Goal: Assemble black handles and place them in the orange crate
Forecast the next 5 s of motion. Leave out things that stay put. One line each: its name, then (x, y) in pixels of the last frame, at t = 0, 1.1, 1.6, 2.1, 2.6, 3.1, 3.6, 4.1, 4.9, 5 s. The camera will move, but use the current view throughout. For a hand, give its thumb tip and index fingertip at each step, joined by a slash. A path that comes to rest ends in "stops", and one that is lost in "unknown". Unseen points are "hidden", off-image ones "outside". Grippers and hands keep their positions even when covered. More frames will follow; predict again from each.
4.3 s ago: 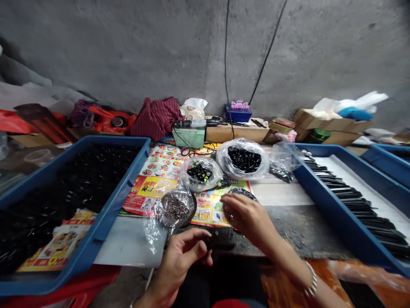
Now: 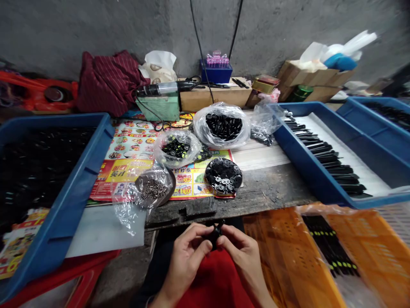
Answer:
left hand: (212, 241)/(215, 234) (213, 243)/(215, 239) (212, 243)/(215, 243) (214, 245)/(214, 241) (213, 243)/(215, 238) (217, 243)/(215, 237) (218, 244)/(214, 238) (219, 244)/(216, 238) (220, 246)/(218, 241) (220, 246)/(217, 241)
right hand: (217, 238)/(214, 228) (218, 239)/(217, 239) (219, 240)/(219, 241) (221, 233)/(217, 251) (216, 241)/(217, 237) (221, 232)/(218, 231) (225, 231)/(221, 228) (226, 230)/(221, 228) (220, 241)/(225, 252) (219, 242)/(224, 245)

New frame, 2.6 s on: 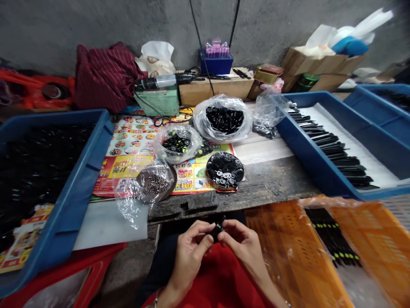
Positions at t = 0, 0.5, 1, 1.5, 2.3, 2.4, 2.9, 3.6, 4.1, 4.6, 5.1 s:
black hinged handle assembly with green button: (217, 231) (219, 230) (220, 230) (221, 231) (220, 233) (220, 232) (222, 236) (224, 232) (228, 229) (226, 231) (230, 241)
left hand: (214, 236)/(216, 231) (219, 236)/(216, 230) (219, 236)/(216, 231) (221, 236)/(217, 231) (222, 238)/(219, 233) (221, 239)/(219, 234) (224, 243)/(221, 239) (224, 241)/(220, 233) (219, 242)/(219, 237) (213, 243)/(218, 235) (224, 254)/(215, 238)
right hand: (217, 234)/(218, 230) (223, 225)/(219, 224) (226, 224)/(222, 222) (227, 223)/(223, 222) (221, 233)/(227, 244) (221, 235)/(225, 238) (224, 232)/(228, 251) (227, 227)/(229, 235) (228, 230)/(227, 229) (222, 237)/(216, 227) (233, 241)/(223, 227)

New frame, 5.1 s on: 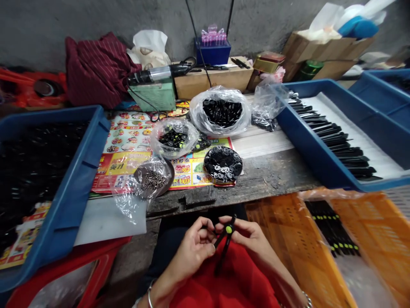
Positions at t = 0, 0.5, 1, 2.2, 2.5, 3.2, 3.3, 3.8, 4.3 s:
black hinged handle assembly with green button: (227, 234) (227, 231) (221, 223) (223, 225) (228, 221) (224, 227) (225, 227) (226, 229) (229, 233)
left hand: (221, 247)/(213, 232) (228, 251)/(216, 235) (219, 230)/(217, 216) (221, 237)/(222, 225) (220, 236)/(219, 232) (213, 238)/(217, 232) (212, 238)/(215, 235) (218, 241)/(209, 232) (224, 248)/(214, 236)
right hand: (230, 235)/(220, 221) (230, 228)/(222, 221) (227, 222)/(220, 213) (224, 229)/(219, 227) (230, 222)/(227, 216) (219, 234)/(214, 223) (219, 234)/(215, 226) (227, 237)/(222, 229) (230, 234)/(223, 225)

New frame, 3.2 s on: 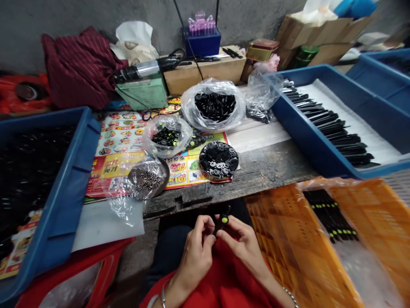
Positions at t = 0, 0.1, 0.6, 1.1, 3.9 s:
black hinged handle assembly with green button: (222, 223) (223, 223) (224, 226) (227, 229) (344, 254)
left hand: (212, 235)/(215, 229) (211, 235)/(214, 231) (216, 238)/(207, 229) (222, 244)/(212, 233) unknown
right hand: (217, 231)/(212, 220) (217, 230)/(213, 223) (225, 234)/(219, 225) (228, 231)/(221, 222) (364, 267)/(362, 264)

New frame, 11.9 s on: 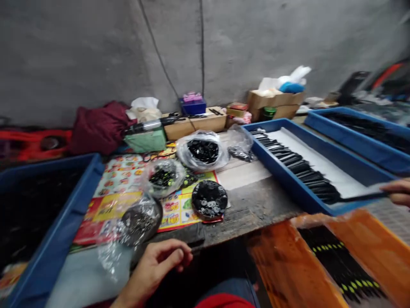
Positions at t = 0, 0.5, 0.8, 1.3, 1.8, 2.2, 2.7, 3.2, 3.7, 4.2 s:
black plastic handle piece: hidden (209, 275) (210, 274) (209, 273) (229, 291) (239, 294) (233, 274) (241, 276) (247, 277) (243, 276)
left hand: (189, 251)/(192, 259) (195, 279)/(201, 295) (201, 289)/outside (193, 287)/(192, 303) (174, 199)/(179, 199) (177, 194)/(182, 193) (204, 207)/(212, 208) (212, 203)/(217, 204) stops

